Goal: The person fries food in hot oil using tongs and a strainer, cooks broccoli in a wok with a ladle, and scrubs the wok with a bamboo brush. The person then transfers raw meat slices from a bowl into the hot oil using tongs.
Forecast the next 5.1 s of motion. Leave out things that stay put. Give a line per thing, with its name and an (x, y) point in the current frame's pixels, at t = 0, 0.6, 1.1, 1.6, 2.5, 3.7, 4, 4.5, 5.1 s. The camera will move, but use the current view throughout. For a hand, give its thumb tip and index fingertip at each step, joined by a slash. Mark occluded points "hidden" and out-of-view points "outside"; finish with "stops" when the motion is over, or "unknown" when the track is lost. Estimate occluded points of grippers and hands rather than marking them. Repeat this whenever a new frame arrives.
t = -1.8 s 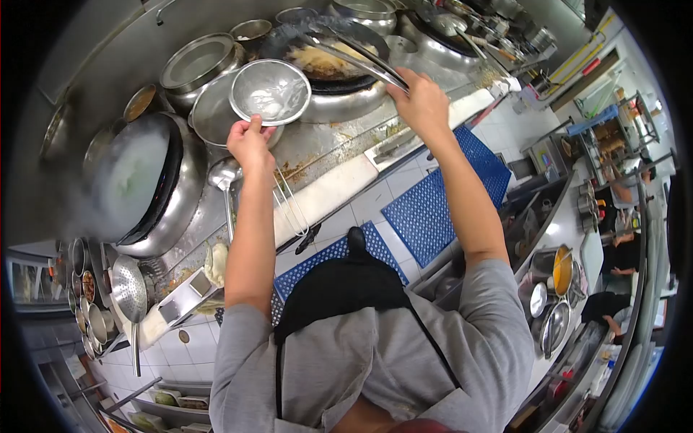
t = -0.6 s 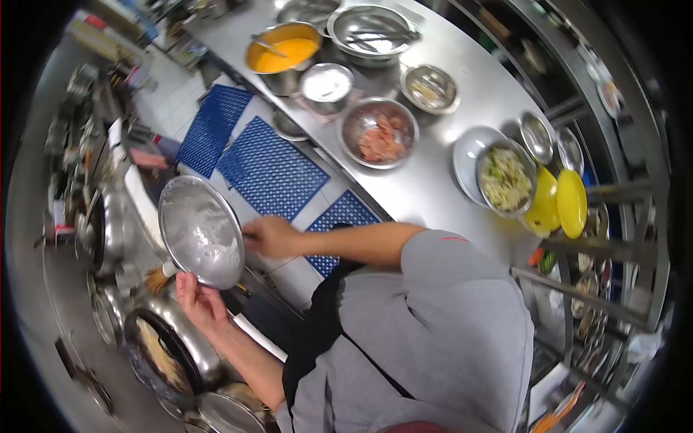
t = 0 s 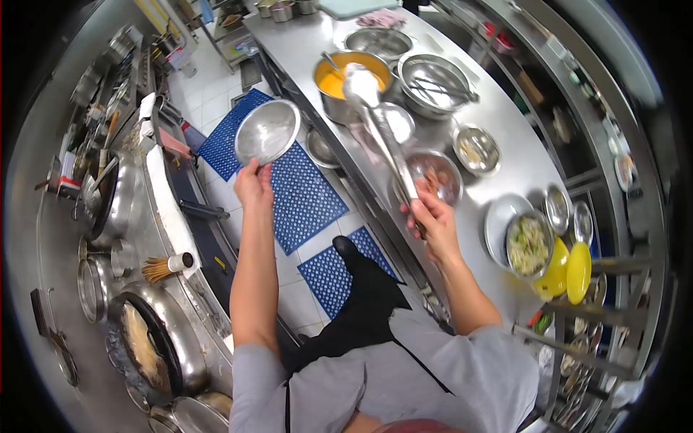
small steel bowl: (267, 132) (321, 149) stops
metal tongs: (386, 141) (298, 81) (154, 221) (143, 244) (148, 275) stops
wire mesh strainer: (200, 417) (200, 417) (200, 417) (200, 417) (185, 430) (137, 355) (125, 359) (117, 391) (129, 366)
stained yellowish rag: hidden hidden hidden hidden outside (376, 432) (380, 430) (378, 427) (380, 423)
left hand: (253, 159)/(254, 159) (288, 97)/(285, 96) (260, 275)/(254, 274) (340, 354)/(344, 356) (379, 427)/(380, 428) outside (375, 429)/(373, 428) (375, 424)/(375, 420) (382, 414)/(379, 413)
right hand: (413, 203)/(408, 193) (345, 128)/(341, 132) (180, 213)/(179, 205) (149, 235)/(159, 232) outside (152, 350)/(155, 356) (161, 367)/(165, 370) (165, 407)/(169, 408) (166, 376)/(171, 376)

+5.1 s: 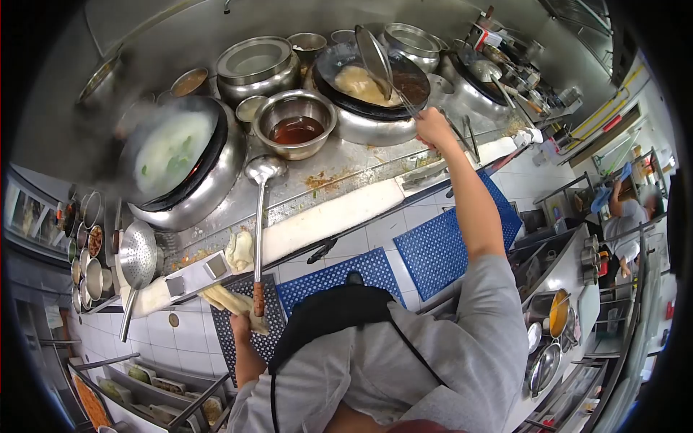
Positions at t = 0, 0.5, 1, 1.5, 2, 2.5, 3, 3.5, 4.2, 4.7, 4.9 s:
wire mesh strainer: (374, 62) (363, 55) (382, 45) (408, 87) (381, 65) (353, 33) (372, 47) (371, 56) (373, 85) stops
stained yellowish rag: (232, 304) (230, 306) (227, 304) (229, 304) (232, 306) (221, 291) stops
left hand: (248, 311)/(246, 307) (248, 320)/(246, 316) (249, 314)/(245, 313) (256, 319)/(252, 315) (264, 330)/(262, 332) (266, 325)/(266, 327) (272, 328)/(271, 330) (269, 326)/(270, 326) (262, 244)/(263, 247) (260, 249)/(258, 255) (256, 270)/(255, 277)
right hand: (421, 124)/(417, 129) (406, 108)/(401, 112) (432, 115)/(426, 117) (385, 131)/(381, 132) (408, 126)/(405, 130) (401, 99)/(401, 105) (420, 123)/(417, 129) (401, 113)/(400, 113) (425, 214)/(429, 211) (429, 196)/(432, 186) (423, 196)/(429, 188)

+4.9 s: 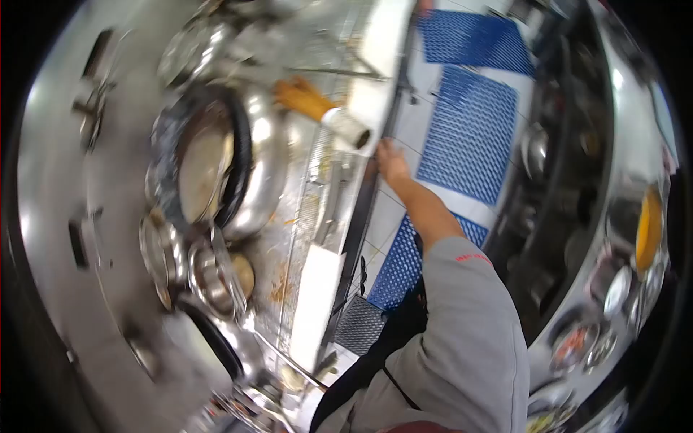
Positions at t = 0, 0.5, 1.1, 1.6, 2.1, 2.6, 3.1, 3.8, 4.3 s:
long ladle with wooden handle: (284, 356) (284, 356) (285, 367) (285, 372) (285, 372) (281, 370) (205, 370) (231, 401) (208, 380)
rolled cream cloth: (292, 378) (292, 378) (290, 376) (274, 403) (292, 420) (282, 426) (295, 428) (301, 426) (331, 408)
left hand: (309, 380)/(313, 382) (355, 399)/(357, 400) (293, 391)/(280, 388) (271, 421)/(263, 407) (283, 431)/(284, 422) outside/(272, 430) outside/(286, 432) outside/(294, 430) (330, 416)/(324, 412)
right hand: (380, 160)/(377, 143) (379, 275)/(387, 268) (311, 388)/(315, 382) (311, 405)/(309, 396) (322, 397)/(323, 393) (321, 388)/(322, 384) (228, 387)/(229, 385) (252, 422)/(237, 411) (227, 399)/(226, 397)

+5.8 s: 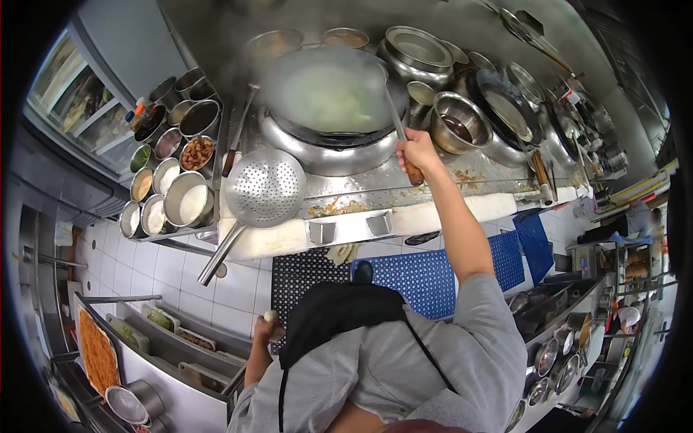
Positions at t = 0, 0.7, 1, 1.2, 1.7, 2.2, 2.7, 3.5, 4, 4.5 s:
long ladle with wooden handle: (394, 113) (362, 124) (374, 134) (387, 126) (419, 175) (424, 199) (433, 185) stops
rolled cream cloth: (272, 322) (272, 308) (273, 316) (270, 313) (266, 315) (278, 291) (375, 271) (505, 243) (510, 230) (515, 231)
left hand: (277, 322)/(267, 321) (280, 313)/(270, 310) (280, 319)/(268, 313) (275, 321)/(269, 316) (271, 320)/(262, 313) (284, 296)/(279, 293) (380, 276)/(381, 265) (510, 243)/(501, 246) (515, 227)/(504, 234) (520, 229)/(509, 236)
right hand: (396, 143)/(395, 141) (387, 169)/(383, 143) (402, 168)/(394, 147) (404, 160)/(400, 138) (406, 232)/(422, 210) (417, 249)/(428, 229) (462, 243)/(457, 241) (482, 289)/(479, 289) (499, 248)/(494, 251) (515, 209)/(512, 209)

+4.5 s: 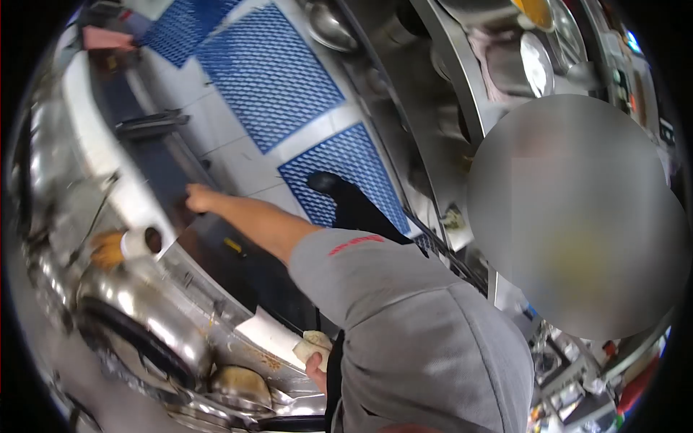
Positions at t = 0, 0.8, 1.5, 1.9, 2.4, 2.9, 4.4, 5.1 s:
wire mesh strainer: (138, 360) (138, 360) (138, 360) (138, 360) (142, 368) (119, 372) (141, 401) (125, 407)
rolled cream cloth: (314, 350) (342, 319) (400, 381) (336, 411) (368, 419) (389, 418) (389, 418) (395, 419)
left hand: (312, 355)/(320, 341) (343, 323)/(349, 305) (421, 393)/(400, 339) (344, 418)/(325, 395) (374, 426)/(351, 410) (391, 422)/(374, 413) (394, 423)/(374, 412) (399, 424)/(382, 414)
right hand: (190, 202)/(189, 193) (333, 300)/(337, 292) (330, 310)/(323, 306) (252, 408)/(243, 394) (235, 423)/(218, 415) outside outside outside

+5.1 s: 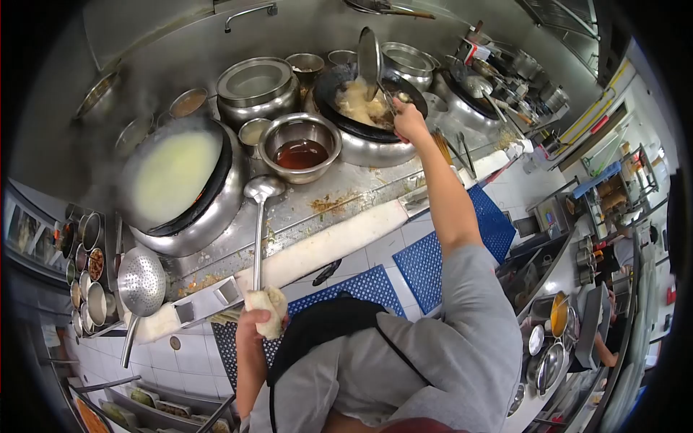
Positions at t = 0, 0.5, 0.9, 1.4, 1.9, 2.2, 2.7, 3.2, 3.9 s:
wire mesh strainer: (369, 63) (383, 67) (367, 62) (390, 74) (375, 63) (358, 79) (416, 81) (371, 93) (355, 55)
rolled cream cloth: (266, 312) (270, 306) (278, 307) (280, 300) (275, 309) (282, 301) (284, 300) (276, 309) (279, 307)
left hand: (266, 316)/(278, 296) (271, 310)/(280, 288) (279, 311)/(282, 283) (280, 303)/(287, 277) (275, 311)/(278, 288) (281, 306)/(286, 281) (283, 304)/(292, 278) (276, 314)/(280, 286) (276, 312)/(283, 282)
right hand: (403, 121)/(396, 98) (423, 136)/(416, 116) (404, 112)/(395, 93) (439, 139)/(432, 116) (411, 109)/(402, 90) (403, 127)/(391, 110) (442, 136)/(437, 129) (396, 141)/(394, 138) (401, 119)/(393, 100)

